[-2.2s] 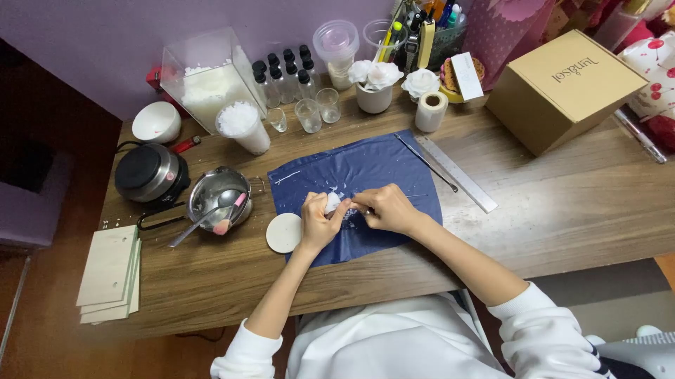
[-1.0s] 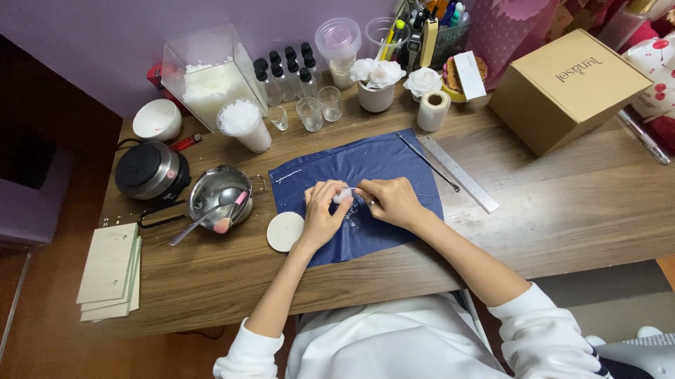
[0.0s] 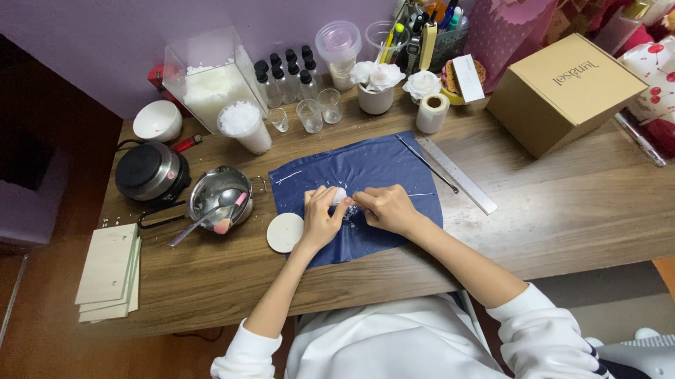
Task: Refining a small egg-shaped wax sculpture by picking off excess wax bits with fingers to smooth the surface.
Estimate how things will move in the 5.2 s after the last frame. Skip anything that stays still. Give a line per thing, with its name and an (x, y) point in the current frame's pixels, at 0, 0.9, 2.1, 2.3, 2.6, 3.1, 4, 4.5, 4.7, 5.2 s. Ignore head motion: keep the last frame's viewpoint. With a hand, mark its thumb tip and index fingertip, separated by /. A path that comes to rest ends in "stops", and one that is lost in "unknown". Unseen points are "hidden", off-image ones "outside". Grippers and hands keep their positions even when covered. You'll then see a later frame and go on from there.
left hand: (350, 199)/(340, 207) (353, 203)/(339, 217) (349, 200)/(344, 199) (351, 199)/(342, 206) (350, 198)/(338, 212) (354, 201)/(343, 194) (352, 200)/(333, 219) (351, 198)/(341, 197) (349, 198)/(344, 204) (350, 200)/(331, 221)

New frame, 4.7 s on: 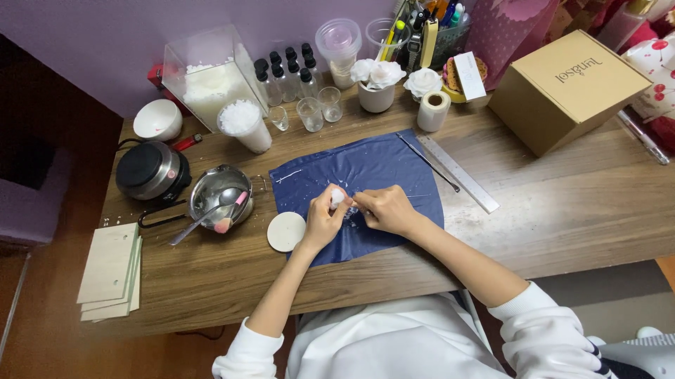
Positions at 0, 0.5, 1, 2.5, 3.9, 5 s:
thin metal carving tool: (387, 199) (386, 199) (384, 198) (386, 196) (374, 199) (373, 207)
left hand: (350, 197)/(344, 203) (351, 198)/(332, 220) (354, 199)/(336, 203) (353, 197)/(337, 195) (349, 197)/(339, 194) (351, 200)/(336, 201)
right hand: (367, 203)/(365, 210) (367, 202)/(364, 209) (368, 200)/(367, 207) (360, 196)/(368, 208) (350, 195)/(361, 207) (346, 213)/(355, 224)

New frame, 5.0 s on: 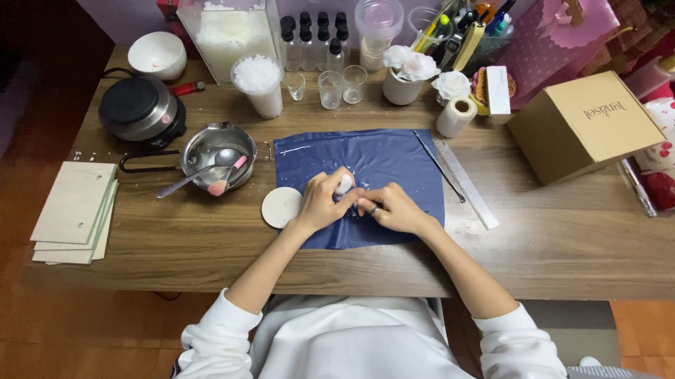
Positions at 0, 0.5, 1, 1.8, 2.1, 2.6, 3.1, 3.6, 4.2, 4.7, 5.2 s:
thin metal carving tool: (385, 201) (388, 198) (388, 197) (389, 198) (392, 197) (396, 196) (392, 197) (394, 195) stops
left hand: (366, 190)/(348, 188) (365, 193)/(359, 180) (363, 189)/(346, 195) (364, 187)/(352, 187) (364, 190)/(365, 175) (366, 192)/(362, 187) (364, 189)/(349, 199) (355, 177)/(358, 179) (361, 190)/(357, 171) (358, 186)/(358, 179) (359, 186)/(359, 183)
right hand: (357, 202)/(363, 215) (362, 193)/(367, 207) (361, 192)/(368, 203) (362, 190)/(369, 206) (362, 191)/(369, 206) (364, 191)/(374, 207) (363, 191)/(372, 205) (365, 187)/(372, 202) (365, 187)/(374, 201) (366, 191)/(377, 205) (368, 189)/(378, 204)

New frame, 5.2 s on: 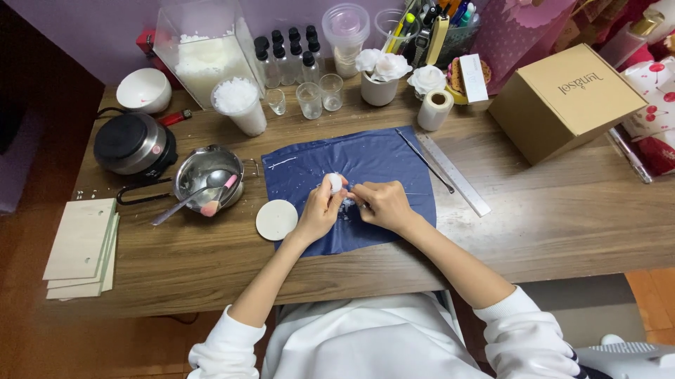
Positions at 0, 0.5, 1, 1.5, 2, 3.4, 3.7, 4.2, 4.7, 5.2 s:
left hand: (344, 190)/(345, 186) (351, 196)/(341, 185) (338, 188)/(340, 185) (349, 194)/(345, 185) (349, 193)/(345, 190) (349, 192)/(345, 195) (348, 191)/(334, 203) (346, 190)/(349, 183) (346, 194)/(345, 184) (347, 191)/(340, 194)
right hand: (354, 191)/(366, 204) (352, 196)/(363, 207) (349, 189)/(358, 203) (353, 197)/(358, 211) (349, 195)/(352, 206) (349, 193)/(355, 204) stops

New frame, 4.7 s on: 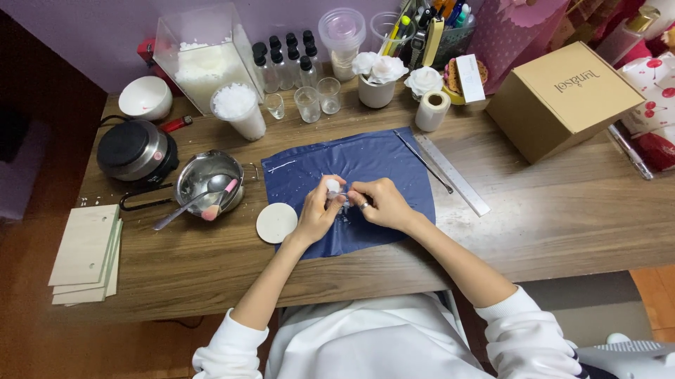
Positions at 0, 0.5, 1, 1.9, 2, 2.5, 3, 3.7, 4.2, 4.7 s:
left hand: (344, 195)/(343, 186) (345, 193)/(339, 196) (343, 194)/(330, 207) (343, 191)/(342, 196) (343, 193)/(341, 198) (345, 196)/(336, 207) (346, 195)/(333, 210) (347, 193)/(320, 213) (348, 193)/(343, 190) (347, 195)/(342, 196)

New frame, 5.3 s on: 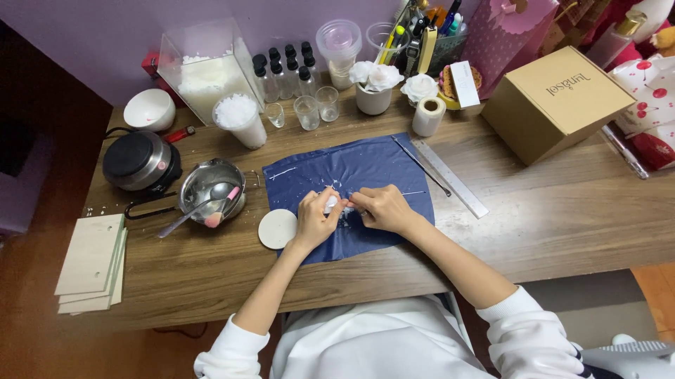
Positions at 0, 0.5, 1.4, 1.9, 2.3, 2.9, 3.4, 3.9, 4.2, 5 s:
left hand: (348, 201)/(337, 206) (347, 198)/(335, 211) (346, 198)/(344, 196) (347, 197)/(338, 204) (346, 200)/(336, 190) (346, 201)/(336, 198) (347, 203)/(338, 200) (345, 200)/(338, 202) (345, 198)/(337, 207) (338, 189)/(334, 200)

